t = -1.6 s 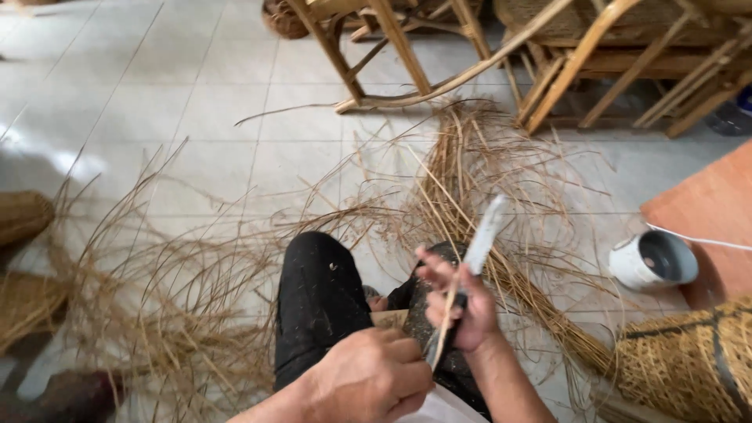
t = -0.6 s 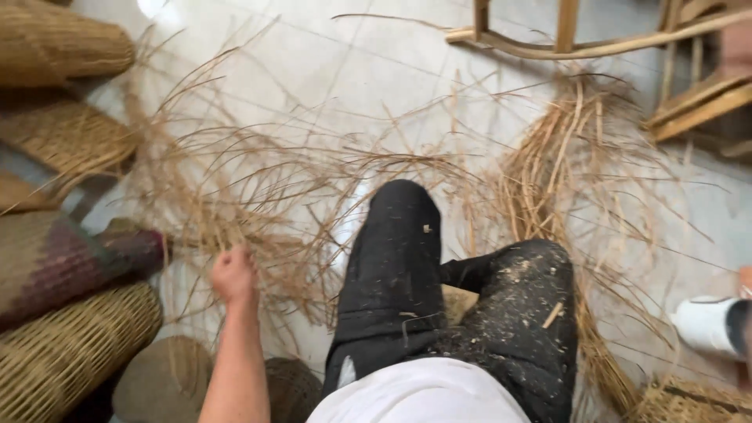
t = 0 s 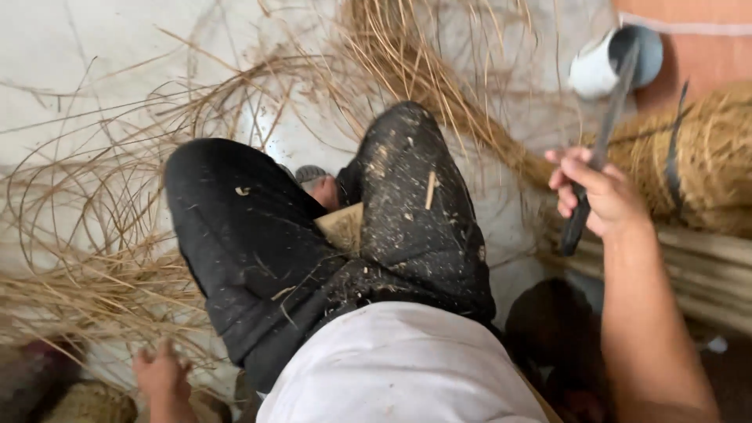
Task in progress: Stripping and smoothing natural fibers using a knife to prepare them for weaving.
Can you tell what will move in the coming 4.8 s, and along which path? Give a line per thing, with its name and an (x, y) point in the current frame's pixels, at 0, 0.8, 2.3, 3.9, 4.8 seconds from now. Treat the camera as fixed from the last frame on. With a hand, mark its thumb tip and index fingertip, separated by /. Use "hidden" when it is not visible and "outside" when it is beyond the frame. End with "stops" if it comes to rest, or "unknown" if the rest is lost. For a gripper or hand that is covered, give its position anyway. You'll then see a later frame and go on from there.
black-handled knife: (599, 153) (602, 304) (515, 240) (474, 215) outside
long thin rattan strip: hidden hidden (510, 208) (444, 245) (461, 196)
left hand: (166, 340)/(143, 343) (403, 139)/(397, 103) (505, 254)/(504, 233) unknown
right hand: (569, 163)/(558, 158) (587, 287)/(580, 285) (522, 226)/(519, 223) (510, 243)/(505, 232) outside

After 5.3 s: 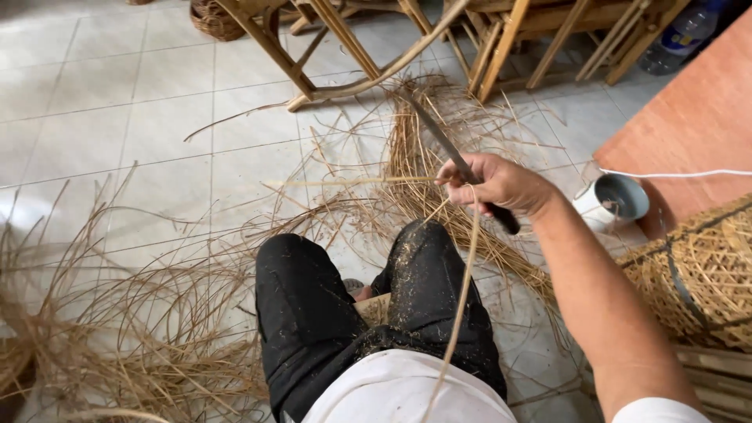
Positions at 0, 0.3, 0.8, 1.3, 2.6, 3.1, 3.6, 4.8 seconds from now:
black-handled knife: (461, 165) (438, 208) (392, 248) (421, 236) (421, 236) (500, 200) (429, 207) (488, 201)
long thin rattan strip: (471, 253) (462, 276) (456, 281) (354, 279) (325, 255) (372, 258) (342, 297) (363, 230)
right hand: (454, 196)/(442, 180) (406, 210)/(400, 201) (369, 261)/(371, 271) (400, 265)/(392, 271) (400, 254)/(374, 225) (491, 198)/(478, 195) (400, 220)/(389, 227) (476, 181)/(467, 184)

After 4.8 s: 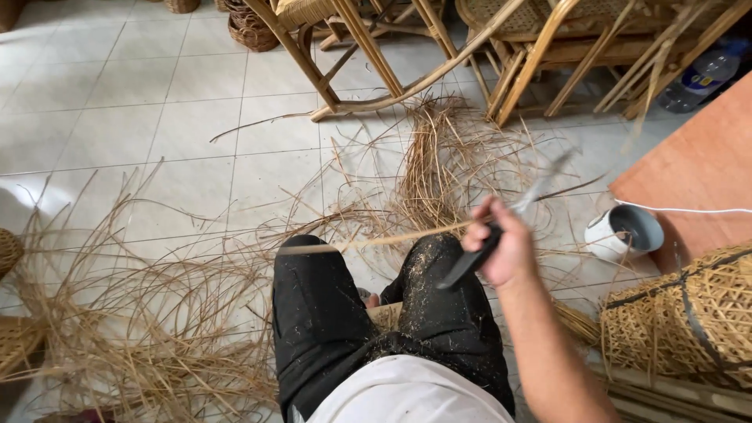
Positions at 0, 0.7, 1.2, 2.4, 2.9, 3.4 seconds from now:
black-handled knife: (505, 223) (480, 249) (480, 265) (436, 281) (434, 279) (449, 256)
long thin rattan strip: (388, 239) (346, 296) (378, 257) (341, 333) (341, 328) (334, 333)
left hand: (99, 336)/(117, 258) (217, 371)/(221, 357) (221, 346)/(214, 316) unknown
right hand: (495, 203)/(486, 204) (469, 232)/(458, 233) (472, 241)/(461, 242) (428, 261)/(415, 262) (427, 256)/(414, 258) (433, 263)/(421, 261)

